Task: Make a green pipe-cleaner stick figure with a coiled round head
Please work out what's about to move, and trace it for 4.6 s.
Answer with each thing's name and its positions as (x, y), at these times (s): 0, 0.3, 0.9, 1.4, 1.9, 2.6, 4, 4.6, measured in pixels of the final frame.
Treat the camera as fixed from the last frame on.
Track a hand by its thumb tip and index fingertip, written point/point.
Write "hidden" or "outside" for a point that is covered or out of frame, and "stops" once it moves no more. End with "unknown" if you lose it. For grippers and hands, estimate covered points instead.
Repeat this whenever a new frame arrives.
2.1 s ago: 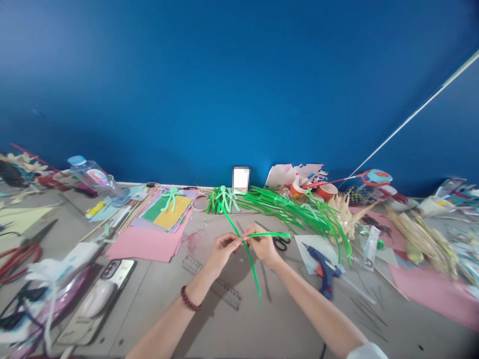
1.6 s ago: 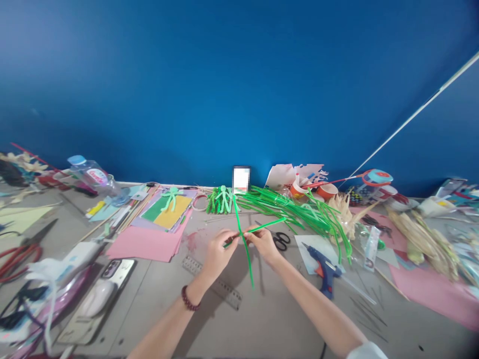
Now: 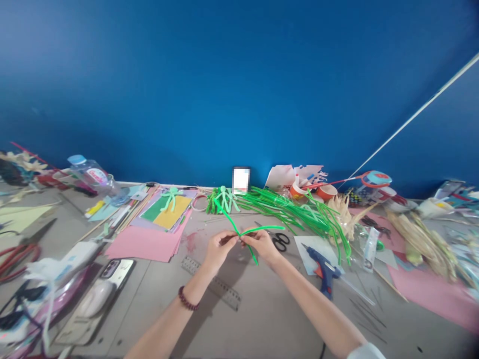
left hand: (239, 238)/(238, 237) (237, 238)/(239, 238) (235, 241)/(238, 234) (231, 237)/(233, 237) (228, 235)/(233, 235) (243, 252)/(251, 237) (241, 246)/(239, 240) (239, 241)/(243, 237)
right hand: (241, 238)/(241, 238) (240, 237)/(240, 239) (242, 237)/(239, 238) (252, 224)/(250, 221) (267, 216)/(264, 216) (239, 244)/(239, 247) (241, 244)/(241, 241) (246, 235)/(246, 239)

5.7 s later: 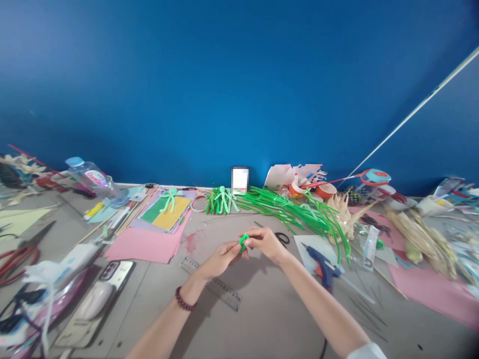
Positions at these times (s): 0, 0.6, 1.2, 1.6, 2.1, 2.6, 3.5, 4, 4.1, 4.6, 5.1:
twisted green pipe-cleaner figure: (242, 242) (245, 239) (243, 239) (243, 232) (246, 226) (246, 224) (249, 226) (245, 233) (246, 234) (250, 229) (253, 229)
left hand: (242, 244)/(246, 260) (244, 240)/(249, 248) (250, 229)/(251, 241) (250, 221)/(250, 233) (248, 225)/(250, 235) (247, 224)/(251, 227) (250, 225)/(253, 234) (252, 227)/(250, 239) (253, 228)/(253, 239) (256, 229)/(258, 237) (254, 236)/(256, 232)
right hand: (243, 242)/(238, 239) (245, 238)/(242, 241) (250, 228)/(244, 223) (250, 220)/(245, 221) (250, 222)/(245, 222) (249, 225)/(245, 218) (249, 226)/(245, 224) (257, 215)/(254, 216) (258, 213)/(253, 214) (252, 217)/(251, 225) (254, 218)/(253, 224)

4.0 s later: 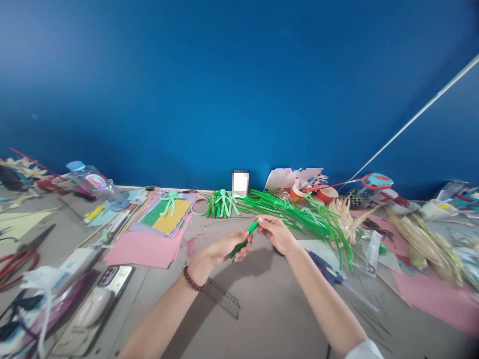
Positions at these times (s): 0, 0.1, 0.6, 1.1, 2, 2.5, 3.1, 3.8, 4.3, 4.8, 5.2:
twisted green pipe-cleaner figure: (245, 238) (246, 240) (250, 234) (253, 234) (250, 241) (247, 240) (243, 233) (243, 234) (239, 234) (242, 232) (231, 230)
left hand: (252, 233)/(250, 244) (254, 234)/(254, 244) (256, 234)/(259, 242) (255, 242)/(256, 237) (247, 229)/(253, 228) (240, 223)/(246, 230) (243, 221)/(247, 230) (239, 221)/(247, 229) (237, 218)/(237, 232) (242, 224)/(247, 231) (227, 212)/(233, 218)
right hand: (258, 220)/(254, 221) (259, 218)/(254, 219) (253, 222)/(252, 230) (254, 223)/(253, 229) (245, 231)/(245, 244) (244, 232)/(243, 244) (242, 232)/(243, 243) (240, 233)/(245, 244) (241, 233)/(245, 248) (244, 230)/(246, 245) (239, 238)/(239, 252)

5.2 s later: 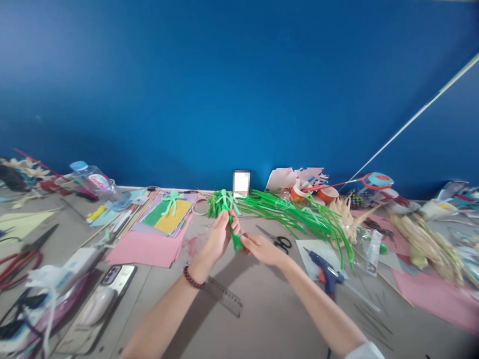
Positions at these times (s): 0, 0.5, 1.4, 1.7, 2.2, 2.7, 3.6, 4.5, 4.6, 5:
single green pipe cleaner: hidden hidden (266, 181) (271, 211) (271, 227) (271, 230) (266, 232) stops
left hand: (229, 211)/(235, 217) (241, 218)/(242, 226) (241, 218)/(243, 224) (239, 217)/(241, 223) (244, 222)/(242, 227) (239, 214)/(243, 222) (238, 216)/(241, 223) (241, 219)/(242, 218) stops
right hand: (241, 237)/(241, 251) (257, 205)/(254, 204) (252, 180)/(244, 178) (248, 207)/(243, 204) (249, 218)/(247, 220) (250, 218)/(248, 221) (248, 221)/(243, 219) (247, 220)/(244, 222) (247, 221)/(244, 222) (245, 220)/(244, 218)

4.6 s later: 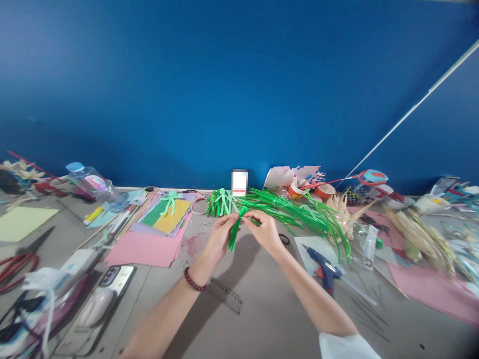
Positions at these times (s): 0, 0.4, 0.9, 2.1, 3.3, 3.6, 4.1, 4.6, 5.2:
single green pipe cleaner: (263, 230) (263, 231) (264, 243) (258, 242) (252, 245) (251, 246) (253, 245) (258, 245) (259, 248)
left hand: (239, 217)/(240, 216) (238, 217)/(237, 217) (239, 218)/(239, 218) (238, 217)/(237, 217) (239, 220)/(241, 219) (239, 219)/(240, 219) (242, 218)/(242, 219) (242, 220)/(240, 224) (244, 224)/(244, 230)

